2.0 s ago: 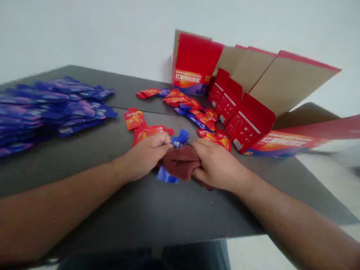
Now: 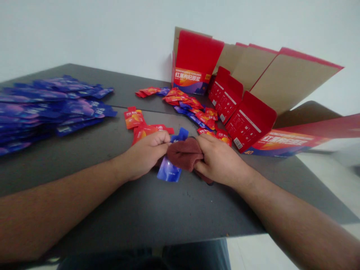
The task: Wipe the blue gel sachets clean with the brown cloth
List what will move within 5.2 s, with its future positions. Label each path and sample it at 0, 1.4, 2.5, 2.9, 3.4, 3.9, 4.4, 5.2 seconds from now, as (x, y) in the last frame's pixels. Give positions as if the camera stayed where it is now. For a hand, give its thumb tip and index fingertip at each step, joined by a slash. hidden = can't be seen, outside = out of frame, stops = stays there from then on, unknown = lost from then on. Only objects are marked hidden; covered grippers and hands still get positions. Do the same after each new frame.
brown cloth: (186, 154) (183, 162) (186, 154) (185, 158) (188, 149) (189, 149) (192, 144) (188, 150)
left hand: (176, 146)/(168, 149) (175, 147)/(167, 150) (174, 146)/(167, 149) (174, 147)/(167, 150) (174, 146)/(166, 150) (175, 152)/(170, 155) (175, 150)/(168, 155) (176, 152)/(171, 156)
right hand: (194, 159)/(193, 154) (193, 162)/(192, 157) (195, 160)/(193, 155) (194, 160)/(192, 156) (194, 156)/(190, 148) (195, 155)/(189, 146) (195, 153)/(190, 146) (194, 157)/(191, 149)

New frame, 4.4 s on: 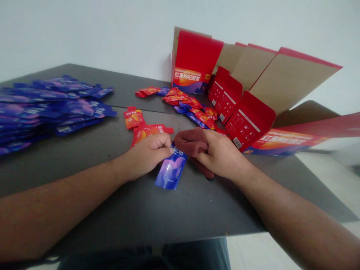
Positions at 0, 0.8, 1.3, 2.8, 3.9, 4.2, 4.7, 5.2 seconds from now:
blue gel sachet: (173, 164) (172, 165) (171, 166) (172, 156) (172, 156) (171, 159) (171, 164) (171, 163)
brown cloth: (192, 143) (188, 150) (187, 152) (181, 167) (179, 171) (184, 158) (189, 148) (198, 142)
right hand: (195, 153)/(190, 145) (194, 156)/(191, 148) (194, 158)/(190, 149) (190, 170)/(187, 164) (191, 168)/(187, 162) (194, 160)/(192, 154) (195, 153)/(191, 145) unknown

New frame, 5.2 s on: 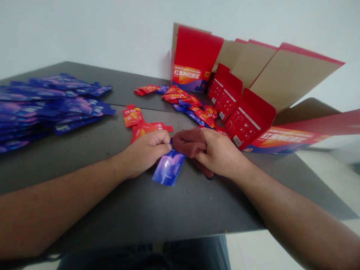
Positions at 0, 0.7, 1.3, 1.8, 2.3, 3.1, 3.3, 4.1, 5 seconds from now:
blue gel sachet: (170, 161) (176, 148) (159, 166) (178, 152) (179, 156) (179, 153) (178, 156) (176, 160) (175, 159)
brown cloth: (197, 140) (212, 129) (210, 136) (209, 143) (203, 145) (205, 140) (192, 144) (187, 155) (188, 148)
left hand: (172, 147)/(165, 149) (172, 138)/(166, 139) (181, 145)/(170, 166) (177, 141)/(174, 146) (178, 151)/(169, 156) (175, 149)/(167, 153) (176, 150)/(168, 153) (177, 155)/(173, 155) (175, 153)/(169, 154)

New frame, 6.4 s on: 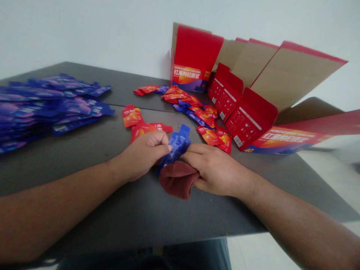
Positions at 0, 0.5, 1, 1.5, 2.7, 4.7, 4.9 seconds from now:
blue gel sachet: (173, 152) (174, 150) (174, 152) (172, 153) (173, 155) (174, 163) (174, 163)
brown cloth: (179, 178) (181, 168) (178, 177) (184, 159) (184, 158) hidden (191, 145)
right hand: (190, 171)/(182, 167) (189, 169)/(183, 162) (188, 170)/(183, 165) (192, 163)/(189, 159) (195, 160)/(192, 156) unknown

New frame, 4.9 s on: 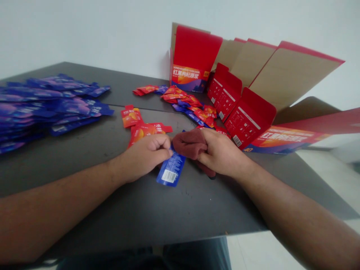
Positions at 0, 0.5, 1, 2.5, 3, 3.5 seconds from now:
brown cloth: (190, 145) (187, 152) (189, 148) (187, 154) (188, 151) (188, 149)

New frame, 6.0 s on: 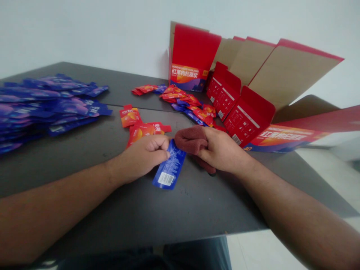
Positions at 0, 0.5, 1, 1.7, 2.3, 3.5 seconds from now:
blue gel sachet: (170, 163) (171, 163) (172, 159) (171, 155) (171, 151) (170, 154)
brown cloth: hidden hidden (188, 147) (185, 156) (176, 178) (182, 161)
left hand: (169, 155)/(161, 158) (168, 155)/(161, 157) (169, 151)/(162, 154) (168, 149)/(162, 153) (169, 146)/(161, 151) (169, 146)/(161, 149)

